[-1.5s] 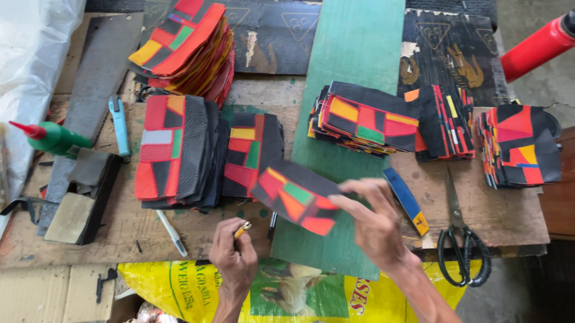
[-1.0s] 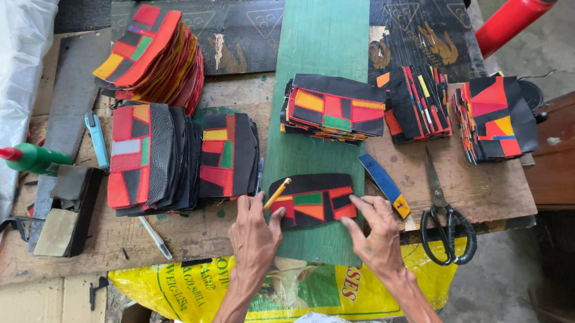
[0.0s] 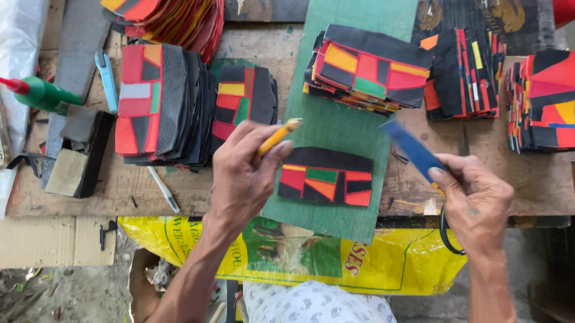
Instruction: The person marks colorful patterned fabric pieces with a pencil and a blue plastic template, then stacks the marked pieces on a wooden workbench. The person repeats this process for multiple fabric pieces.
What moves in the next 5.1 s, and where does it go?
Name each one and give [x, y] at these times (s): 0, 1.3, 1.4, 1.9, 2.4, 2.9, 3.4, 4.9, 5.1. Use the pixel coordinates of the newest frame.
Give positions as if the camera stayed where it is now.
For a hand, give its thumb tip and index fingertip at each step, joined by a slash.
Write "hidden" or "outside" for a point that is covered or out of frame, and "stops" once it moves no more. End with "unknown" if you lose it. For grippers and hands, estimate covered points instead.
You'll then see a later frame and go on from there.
yellow pencil: [277, 137] [330, 135] [331, 135] [332, 138] [333, 139] [323, 141] [326, 145] [323, 142] [323, 141]
blue template with yellow tip: [416, 154] [332, 156] [332, 157] [332, 157] [331, 157] [327, 156] stops
left hand: [290, 146]/[284, 127] [315, 149]/[314, 143] [316, 149]/[314, 143] [314, 151]/[313, 144] [313, 149]/[314, 145] [298, 150]/[302, 143] stops
right hand: [428, 170]/[430, 155] [335, 202]/[326, 179] [334, 202]/[327, 180] [335, 203]/[326, 181] [333, 201]/[328, 175] [333, 200]/[333, 166] [362, 164]/[353, 152] [366, 160]/[360, 155] [366, 160]/[361, 155]

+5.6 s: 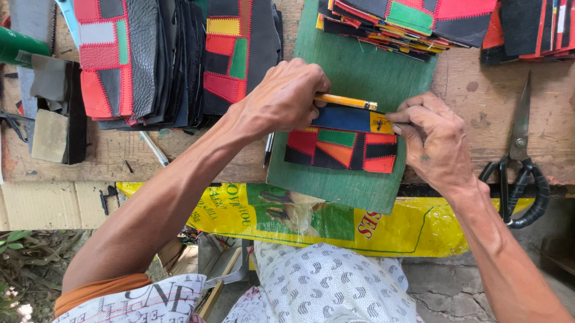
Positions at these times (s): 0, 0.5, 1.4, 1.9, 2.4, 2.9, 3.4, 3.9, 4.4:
yellow pencil: [344, 101] [343, 100] [377, 18] [438, 98] [442, 110] [450, 106] [415, 91] [297, 87] [423, 82]
blue template with yellow tip: [345, 119] [345, 120] [350, 122] [318, 119] [315, 118] [315, 116] [388, 130] [343, 123] [393, 131]
patchwork piece with orange triangle: [339, 144] [338, 145] [341, 147] [392, 159] [391, 160] [390, 160] [394, 162] [336, 145] [395, 160]
left hand: [307, 110]/[312, 103] [310, 109]/[317, 100] [378, 63]/[375, 66] [412, 126]/[413, 114] [409, 122]/[427, 109] [409, 120]/[428, 106] [399, 113]/[399, 103] [305, 106]/[304, 98] [394, 114]/[406, 103]
right hand: [399, 128]/[392, 117] [396, 128]/[386, 119] [346, 164]/[331, 126] [335, 166]/[334, 134] [335, 167]/[333, 136] [334, 168]/[331, 135] [341, 166]/[334, 134] [344, 163]/[319, 121] [338, 165]/[330, 134]

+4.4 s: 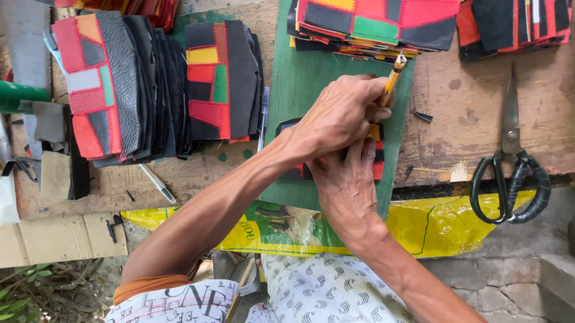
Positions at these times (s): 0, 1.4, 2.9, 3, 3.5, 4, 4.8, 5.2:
yellow pencil: [392, 82] [270, 130] [337, 98] [364, 101] [383, 113] [388, 130] [241, 128] [255, 123]
blue template with yellow tip: [372, 132] [324, 131] [366, 130] [293, 130] [291, 121] [285, 122] [408, 117] [410, 130]
patchwork piece with orange triangle: [377, 161] [320, 153] [374, 160] [372, 162] [372, 154] [370, 157] [323, 148] [327, 148]
left hand: [368, 116]/[378, 104] [277, 135]/[274, 127] [347, 124]/[351, 114] [367, 128]/[370, 118] [364, 133]/[374, 124] [359, 139]/[375, 131] [270, 127]/[270, 126] [282, 126]/[280, 123]
right hand: [323, 170]/[311, 141] [331, 168]/[300, 130] [321, 171]/[321, 135] [318, 173]/[318, 139] [316, 173]/[315, 143] [314, 175]/[315, 149] [409, 139]/[424, 131] [412, 154]/[422, 150]

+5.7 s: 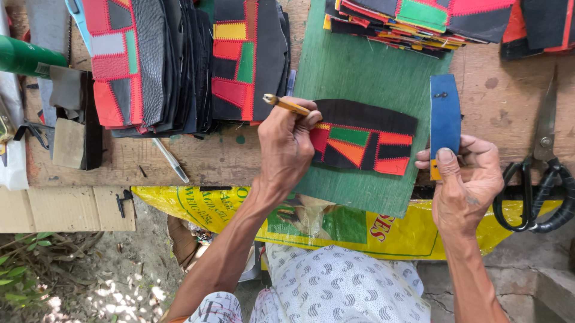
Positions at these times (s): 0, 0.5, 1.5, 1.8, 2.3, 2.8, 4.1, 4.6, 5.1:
yellow pencil: [289, 106] [335, 129] [343, 113] [367, 96] [373, 96] [401, 94] [225, 150] stops
blue template with yellow tip: [445, 124] [447, 128] [451, 126] [462, 127] [461, 123] [485, 132] [430, 249] stops
patchwork piece with orange triangle: [359, 137] [370, 142] [373, 140] [384, 142] [385, 140] [383, 141] outside outside outside
left hand: [313, 112]/[311, 107] [324, 123]/[326, 116] [331, 126]/[333, 115] [388, 113]/[389, 107] [391, 114]/[389, 107] [396, 121]/[398, 111] [242, 156]/[245, 147] stops
right hand: [443, 148]/[454, 147] [445, 148]/[455, 146] [445, 148]/[456, 143] [446, 151]/[458, 141] [444, 149]/[454, 141] [466, 148]/[488, 143] outside [419, 51]/outside [397, 46]/outside

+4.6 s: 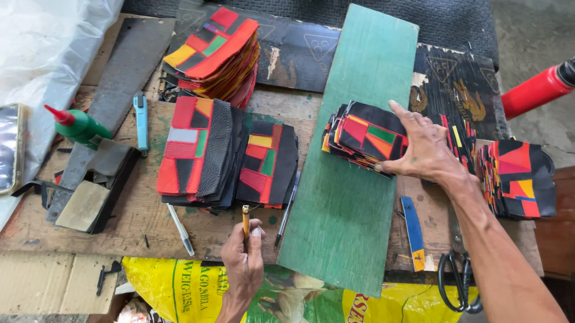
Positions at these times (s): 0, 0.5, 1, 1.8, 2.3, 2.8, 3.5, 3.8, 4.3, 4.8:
yellow pencil: [246, 223] [248, 222] [246, 223] [244, 220] [273, 210] [291, 215] [293, 198] [395, 204] [353, 183] [348, 188]
blue template with yellow tip: [413, 232] [413, 232] [413, 232] [413, 232] [413, 232] [413, 232] [417, 212] [417, 202] [372, 192] [368, 197]
patchwork piece with orange triangle: [373, 133] [373, 129] [388, 118] stops
patchwork piece with yellow rectangle: [266, 163] [266, 163] [266, 163] [339, 211] [334, 224] [340, 219] [342, 216] [342, 216] [342, 219] [340, 221]
left hand: [256, 228]/[258, 222] [256, 231]/[258, 225] [255, 228]/[257, 222] [254, 225]/[256, 219] [278, 214]/[276, 209] [297, 219]/[291, 219] [302, 200]/[297, 195] [369, 204]/[371, 196] [336, 193]/[335, 189] [332, 200]/[328, 194]
right hand: [378, 174]/[393, 103] [364, 170]/[362, 127] [348, 156]/[358, 116] [339, 177]/[333, 157] [348, 254]/[360, 199] [355, 255]/[363, 198] [413, 227]/[420, 218] [409, 215]/[405, 201] [354, 251]/[350, 231] [353, 252]/[349, 230]

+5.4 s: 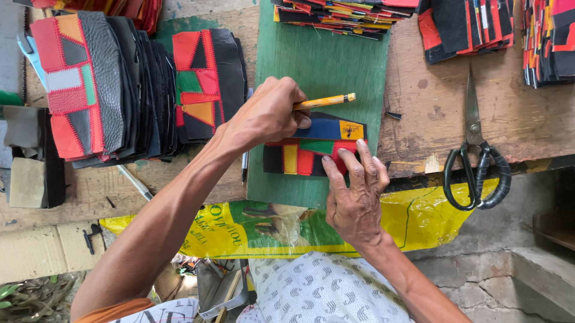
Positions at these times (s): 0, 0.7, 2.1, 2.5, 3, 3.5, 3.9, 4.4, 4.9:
yellow pencil: [323, 101] [326, 105] [329, 116] [328, 102] [381, 91] [313, 106] [331, 29] [399, 106] [406, 112]
blue template with yellow tip: [323, 128] [325, 129] [321, 131] [325, 129] [285, 125] [325, 126] [320, 127] [289, 130] [290, 129]
patchwork piece with yellow rectangle: [314, 151] [315, 151] [305, 158] [315, 153] [317, 163] [317, 149] [317, 151] [359, 163] [360, 164]
left hand: [306, 122]/[300, 113] [302, 122]/[300, 116] [293, 130]/[293, 118] [295, 120]/[301, 103] [381, 117]/[373, 111] [297, 126]/[292, 118] [333, 64]/[330, 68] [370, 133]/[374, 126] [369, 128]/[385, 122]
right hand: [336, 184]/[326, 159] [337, 189]/[326, 160] [327, 172]/[306, 135] [320, 169]/[308, 133] [313, 170]/[310, 141] [323, 168]/[311, 135] [313, 167]/[310, 138] [307, 175]/[309, 149] [310, 177]/[308, 150]

